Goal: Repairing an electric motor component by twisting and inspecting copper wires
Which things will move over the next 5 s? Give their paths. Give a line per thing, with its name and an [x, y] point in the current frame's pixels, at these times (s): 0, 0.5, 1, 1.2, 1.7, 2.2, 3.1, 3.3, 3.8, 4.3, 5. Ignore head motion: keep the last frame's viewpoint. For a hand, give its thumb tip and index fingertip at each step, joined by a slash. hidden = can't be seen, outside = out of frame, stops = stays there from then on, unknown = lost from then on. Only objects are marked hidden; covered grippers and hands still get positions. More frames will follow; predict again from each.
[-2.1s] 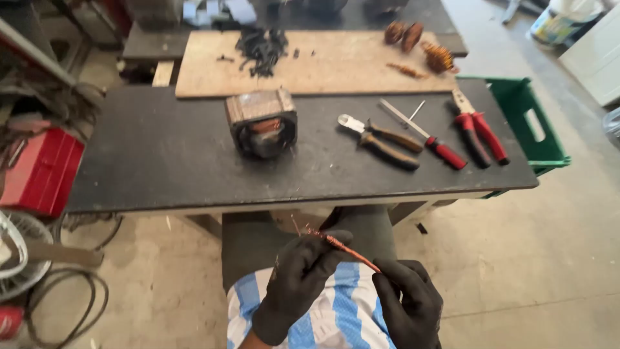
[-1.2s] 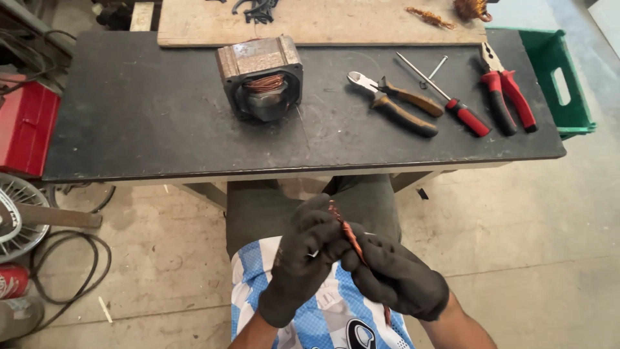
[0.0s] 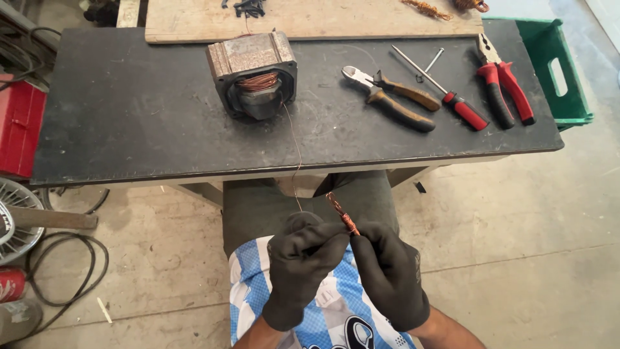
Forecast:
twisted copper wire bundle: [360, 240] [358, 248] [340, 238] [348, 244] [361, 267] [360, 265] [346, 249] [347, 246] [350, 253] [353, 246] [342, 288]
left hand: [346, 239]/[345, 226] [342, 238]/[345, 236] [305, 212]/[315, 205] [319, 221]/[334, 213] [329, 235]/[335, 233] [330, 229]/[341, 230] [316, 214]/[329, 214] [315, 211]/[329, 210] [315, 212]/[330, 215] [324, 212]/[330, 212] [303, 314]/[286, 263]
right hand: [360, 239]/[352, 237] [363, 242]/[360, 265] [381, 265]/[373, 251] [395, 276]/[389, 264] [394, 307]/[401, 328] [391, 303]/[393, 317] [382, 302]/[378, 284] [398, 301]/[383, 290] [396, 308]/[406, 317] [350, 262]/[350, 234] [330, 297]/[314, 285]

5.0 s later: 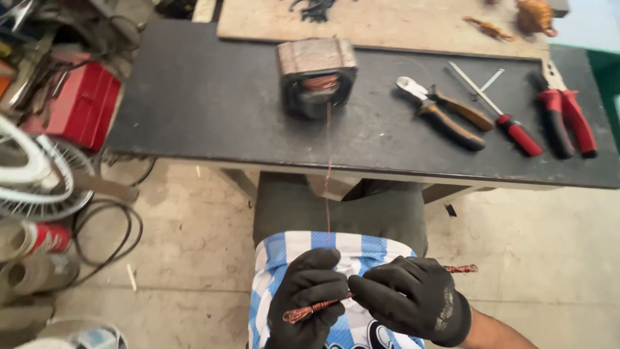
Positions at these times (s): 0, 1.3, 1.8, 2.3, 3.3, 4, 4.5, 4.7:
twisted copper wire bundle: [378, 288] [353, 279] [342, 281] [343, 276] [344, 267] [343, 261] [347, 257] [348, 255]
left hand: [336, 307]/[324, 256] [314, 281]/[313, 297] [320, 280]/[319, 266] [305, 273]/[316, 275] [329, 267]/[313, 269] [334, 263]/[321, 258] [343, 268]/[344, 242] [344, 264]/[343, 247]
right hand: [366, 294]/[353, 280] [356, 282]/[339, 271] [351, 286]/[344, 272] [356, 282]/[350, 271] [357, 275]/[350, 266] [358, 267]/[352, 259] [368, 265]/[358, 258] [360, 264]/[358, 257]

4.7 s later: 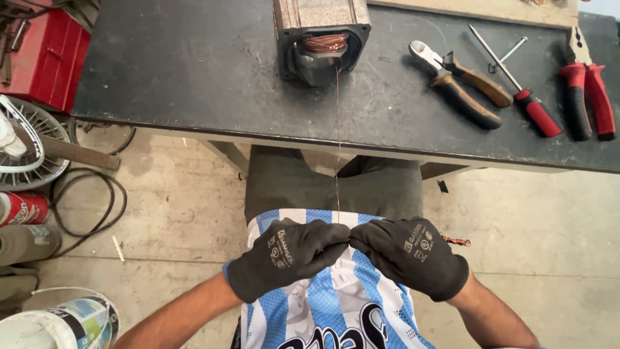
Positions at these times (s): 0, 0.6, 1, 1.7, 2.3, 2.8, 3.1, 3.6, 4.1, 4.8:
twisted copper wire bundle: [349, 238] [346, 239] [345, 238] [339, 225] [346, 221] [388, 206] [325, 158] [267, 195] [273, 205] [261, 197]
left hand: [344, 247]/[344, 229] [332, 243]/[331, 230] [306, 260]/[316, 239] [310, 222]/[300, 243] [310, 220]/[306, 226] [337, 222]/[329, 210] [338, 228]/[355, 236] [357, 223]/[370, 215] [344, 211]/[349, 209] [331, 205]/[337, 202]
right hand: [360, 246]/[358, 238] [370, 246]/[356, 240] [361, 240]/[373, 250] [357, 229]/[366, 230] [364, 226]/[368, 224] [365, 219]/[361, 212] [394, 242]/[396, 233] [369, 232]/[356, 219] [380, 220]/[368, 206] [356, 216]/[348, 207]

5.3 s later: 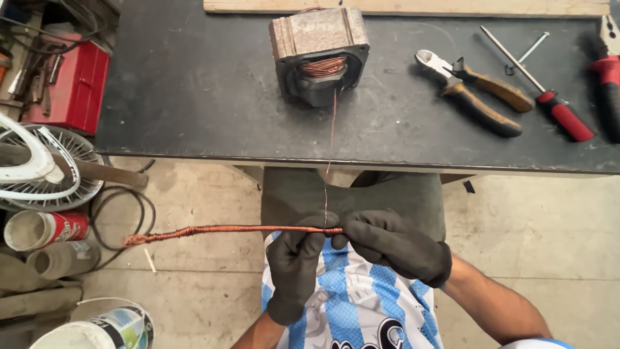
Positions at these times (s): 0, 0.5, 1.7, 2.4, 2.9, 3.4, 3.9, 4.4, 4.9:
twisted copper wire bundle: [237, 229] [235, 228] [253, 232] [257, 205] [246, 201] [251, 184] [248, 181] [242, 203] [250, 232]
left hand: [321, 232]/[329, 224] [324, 227]/[330, 224] [323, 225]/[321, 225] [357, 226]/[358, 216] [344, 223]/[352, 219] [348, 225]/[345, 224] [348, 215]/[346, 215] [328, 225]/[334, 220] [333, 226]/[334, 229]
right hand: [349, 224]/[341, 249] [343, 227]/[346, 248] [351, 224]/[334, 221] [377, 218]/[376, 252] [374, 227]/[358, 245] [359, 227]/[354, 253] [358, 227]/[346, 235] [354, 238]/[349, 225] [364, 230]/[348, 233]

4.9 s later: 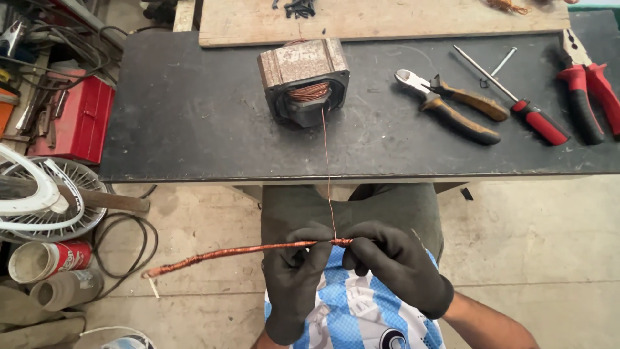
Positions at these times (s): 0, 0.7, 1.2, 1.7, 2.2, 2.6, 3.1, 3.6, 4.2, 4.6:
twisted copper wire bundle: [248, 249] [255, 238] [272, 229] [264, 224] [263, 223] [269, 221] [271, 204] [276, 216] [278, 224] [280, 225]
left hand: [327, 239]/[328, 241] [330, 247]/[318, 229] [334, 229]/[332, 228] [333, 230]/[332, 226] [331, 224]/[332, 219] [207, 222]/[186, 209] [214, 208]/[212, 213] [212, 248]/[235, 247] [220, 263]/[238, 261] [235, 240]/[242, 234]
right hand: [355, 241]/[341, 245] [345, 241]/[335, 224] [349, 239]/[339, 227] [350, 225]/[355, 249] [350, 228]/[339, 217] [356, 223]/[347, 215] [354, 222]/[345, 216] [362, 213]/[349, 208] [357, 216]/[343, 215] [355, 214]/[342, 214]

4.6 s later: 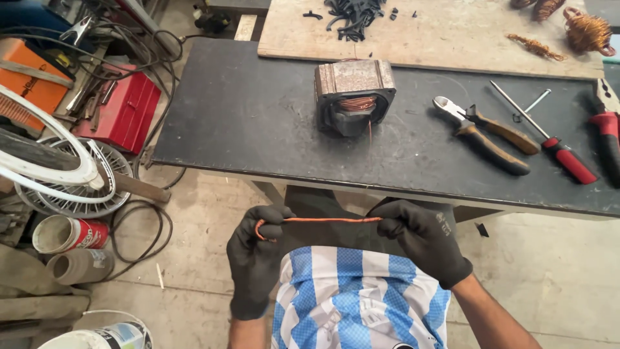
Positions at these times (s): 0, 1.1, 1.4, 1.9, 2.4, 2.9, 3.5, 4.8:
twisted copper wire bundle: [314, 220] [374, 229] [391, 231] [405, 241] [399, 229] [379, 226] [382, 219] [380, 201]
left hand: [274, 226]/[280, 222] [343, 255]/[350, 256] [401, 262]/[404, 257] [409, 259]/[417, 255] [369, 220]/[384, 221] [357, 209]/[363, 210] [351, 206]/[344, 207] [350, 182]/[354, 179]
right hand: [384, 221]/[372, 219] [433, 206]/[419, 206] [385, 223]/[376, 202] [419, 247]/[408, 233] [413, 236]/[393, 229] [445, 272]/[442, 231] [444, 238]/[446, 200] [422, 252]/[431, 210]

